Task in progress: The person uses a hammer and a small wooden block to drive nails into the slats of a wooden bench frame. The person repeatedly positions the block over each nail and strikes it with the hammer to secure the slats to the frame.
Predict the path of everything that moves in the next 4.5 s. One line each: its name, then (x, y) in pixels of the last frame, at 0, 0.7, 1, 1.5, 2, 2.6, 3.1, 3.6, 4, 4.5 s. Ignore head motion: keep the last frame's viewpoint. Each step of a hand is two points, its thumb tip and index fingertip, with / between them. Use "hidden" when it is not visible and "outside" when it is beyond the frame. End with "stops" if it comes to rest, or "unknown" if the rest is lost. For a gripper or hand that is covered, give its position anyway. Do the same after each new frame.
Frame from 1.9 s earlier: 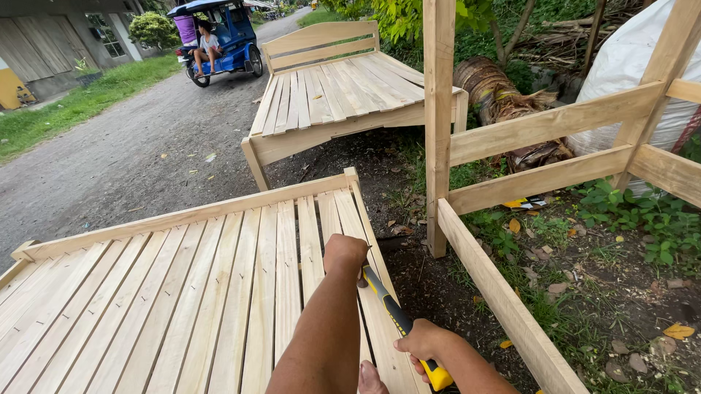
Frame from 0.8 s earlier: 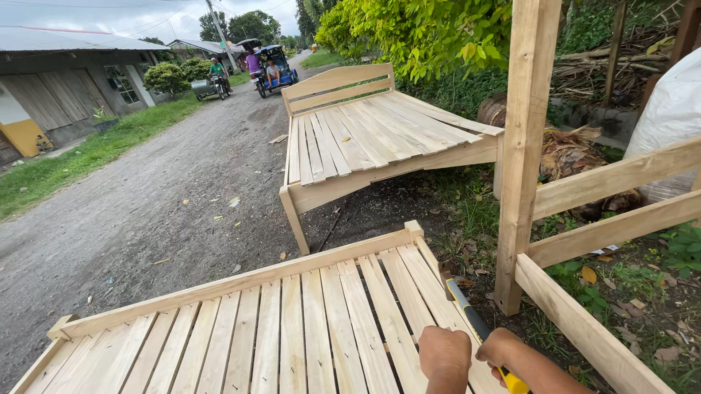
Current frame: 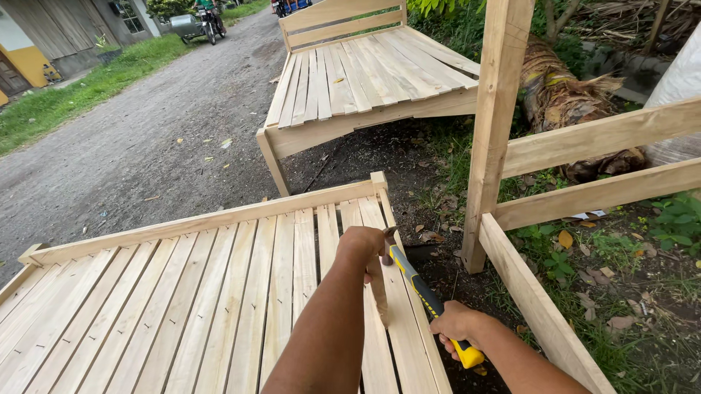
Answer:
claw hammer with yellow and grey handle: (425, 292) (402, 292) (422, 287) (425, 296) (427, 296) (430, 296) (428, 297) (426, 288) (411, 223) (407, 234)
small tapered wooden block: (378, 287) (382, 292) (390, 290) (388, 280) (368, 231) (370, 245) (383, 226) (371, 218) stops
left hand: (382, 249)/(377, 258) (390, 249)/(384, 252) (397, 250)/(403, 247) (392, 236)/(396, 234) (374, 211)/(378, 202) (371, 224)/(375, 216) (387, 205)/(385, 195) (383, 227)/(362, 187) (382, 219)/(344, 186) (383, 219)/(344, 188)
right hand: (429, 331)/(439, 333) (399, 331)/(408, 328) (415, 322)/(425, 324) (429, 346)/(440, 344) (429, 349)/(441, 348) (432, 350)/(447, 350) (434, 343)/(447, 348) (432, 337)/(444, 339) (417, 275)/(429, 282) (420, 292)/(431, 287)

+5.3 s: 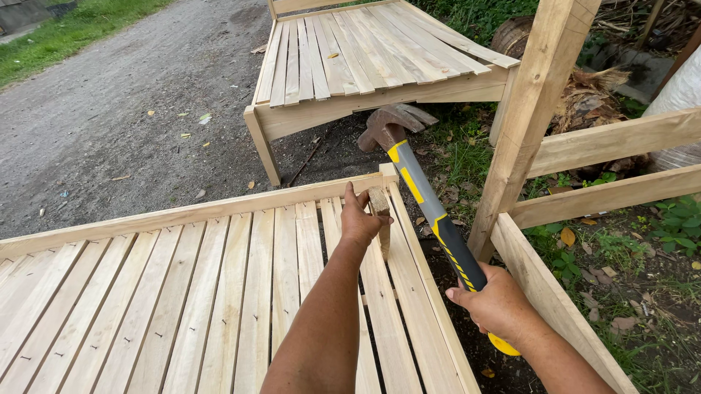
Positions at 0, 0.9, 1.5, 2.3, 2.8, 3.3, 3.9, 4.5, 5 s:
claw hammer with yellow and grey handle: (438, 221) (433, 249) (445, 226) (469, 295) (459, 321) (475, 334) (489, 296) (474, 305) (445, 331)
left hand: (392, 220)/(347, 182) (396, 229)/(352, 188) (398, 230)/(352, 188) (396, 234)/(377, 194) stops
right hand: (450, 294)/(461, 292) (454, 318)/(465, 316) (449, 297)/(463, 303) (481, 359)/(493, 355) (482, 383)/(489, 365) outside/(498, 376) (487, 353)/(504, 349) (488, 366)/(495, 353) (458, 386)/(474, 390)

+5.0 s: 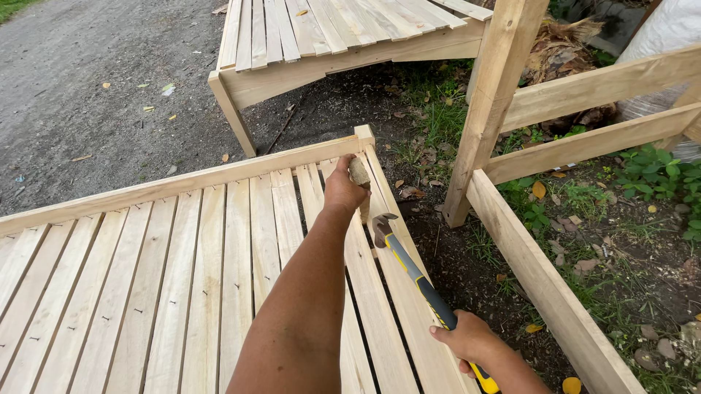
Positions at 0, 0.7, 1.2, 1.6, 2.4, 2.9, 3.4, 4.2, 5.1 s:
claw hammer with yellow and grey handle: (422, 285) (405, 288) (406, 287) (422, 262) (415, 292) (425, 256) (424, 257) (425, 259) (410, 286)
left hand: (372, 193)/(355, 158) (372, 197)/(355, 162) (373, 196)/(357, 162) (372, 193)/(357, 160) (373, 192)/(356, 159) (373, 191)/(356, 155) (374, 189)/(357, 155) (375, 192)/(357, 156) (393, 207)/(370, 177)
right hand: (434, 332)/(449, 334) (406, 337)/(420, 339) (399, 302)/(412, 293) (413, 271)/(423, 276) (409, 304)/(422, 314) (414, 268)/(421, 279) (414, 268)/(424, 279) (412, 267)/(421, 280) (404, 301)/(416, 316)

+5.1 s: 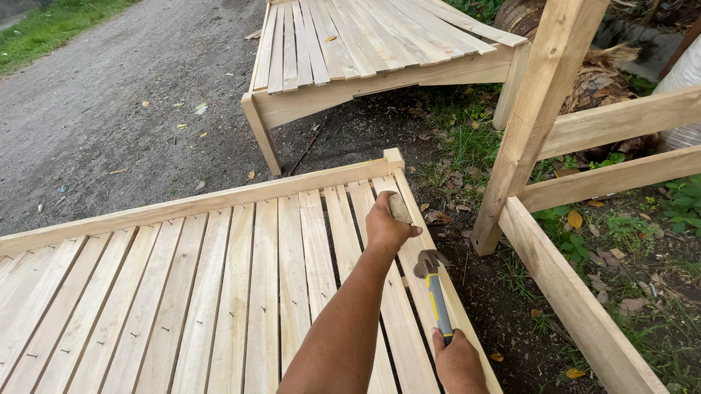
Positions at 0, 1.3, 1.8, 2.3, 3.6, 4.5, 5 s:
claw hammer with yellow and grey handle: (441, 316) (433, 296) (428, 312) (427, 309) (429, 315) (422, 303) (423, 311)
small tapered wooden block: (400, 216) (391, 210) (396, 204) (409, 224) (396, 202) (393, 218) (400, 250)
left hand: (427, 233)/(403, 201) (399, 192)/(372, 175) (408, 204)/(382, 183) (413, 241)/(407, 197) (411, 209)/(384, 169) (416, 231)/(396, 198) (416, 267)/(401, 223)
right hand: (435, 332)/(447, 349) (425, 308)/(437, 322) (420, 329)/(433, 340) (422, 323)/(436, 333) (420, 326)/(436, 338) (419, 316)/(434, 328) (417, 318)/(433, 328)

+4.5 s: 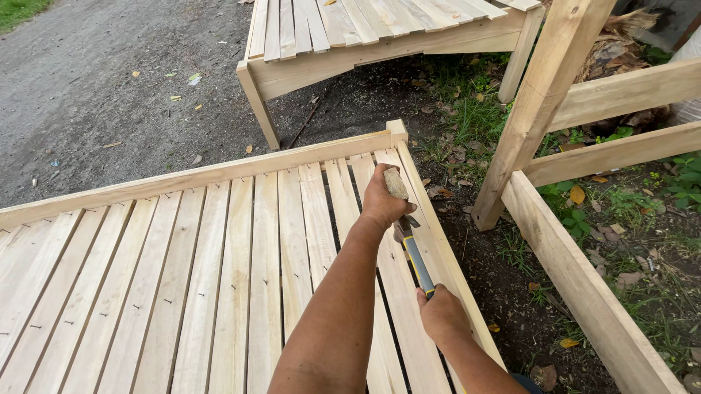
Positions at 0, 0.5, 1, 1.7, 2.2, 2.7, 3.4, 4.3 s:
claw hammer with yellow and grey handle: (423, 277) (424, 285) (432, 285) (435, 279) (416, 252) (448, 269) (428, 298) (429, 308)
small tapered wooden block: (395, 192) (402, 224) (350, 215) (353, 206) (359, 200) stops
left hand: (418, 205)/(398, 171) (418, 242)/(405, 196) (373, 232)/(353, 191) (375, 222)/(352, 187) (377, 212)/(355, 182) (377, 216)/(353, 184) (375, 210)/(352, 180) (383, 218)/(362, 183)
right hand: (420, 290)/(434, 301) (417, 292)/(433, 301) (421, 291)/(433, 304) (423, 296)/(434, 295) (400, 270)/(411, 262) (431, 290)/(441, 291) (430, 332)/(443, 315) (421, 331)/(434, 320)

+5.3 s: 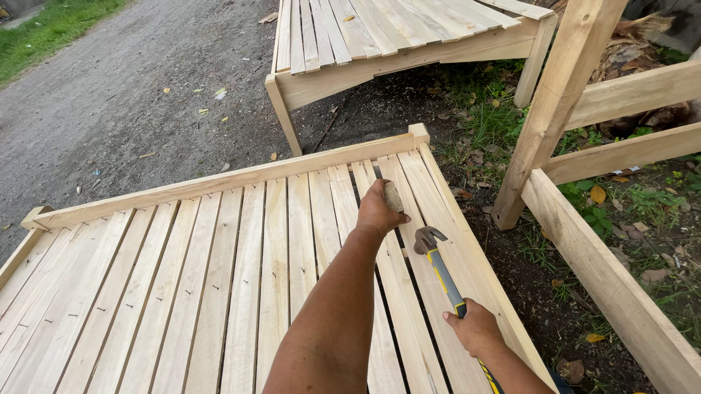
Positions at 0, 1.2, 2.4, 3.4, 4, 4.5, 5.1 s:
claw hammer with yellow and grey handle: (455, 299) (470, 245) (472, 238) (455, 292) (458, 291) (455, 293) (420, 254)
small tapered wooden block: (392, 201) (392, 194) (393, 192) (404, 169) (357, 201) (367, 197) (362, 204)
left hand: (411, 222)/(391, 187) (409, 214)/(391, 182) (411, 210)/(390, 179) (422, 191)/(400, 147) (375, 220)/(355, 184) (383, 214)/(364, 180) (377, 217)/(360, 186)
right hand: (445, 315)/(460, 316) (455, 259)/(466, 260) (454, 255)/(466, 251) (460, 318)/(466, 315) (462, 320)/(468, 317) (448, 316)/(459, 317) (412, 274)/(420, 263)

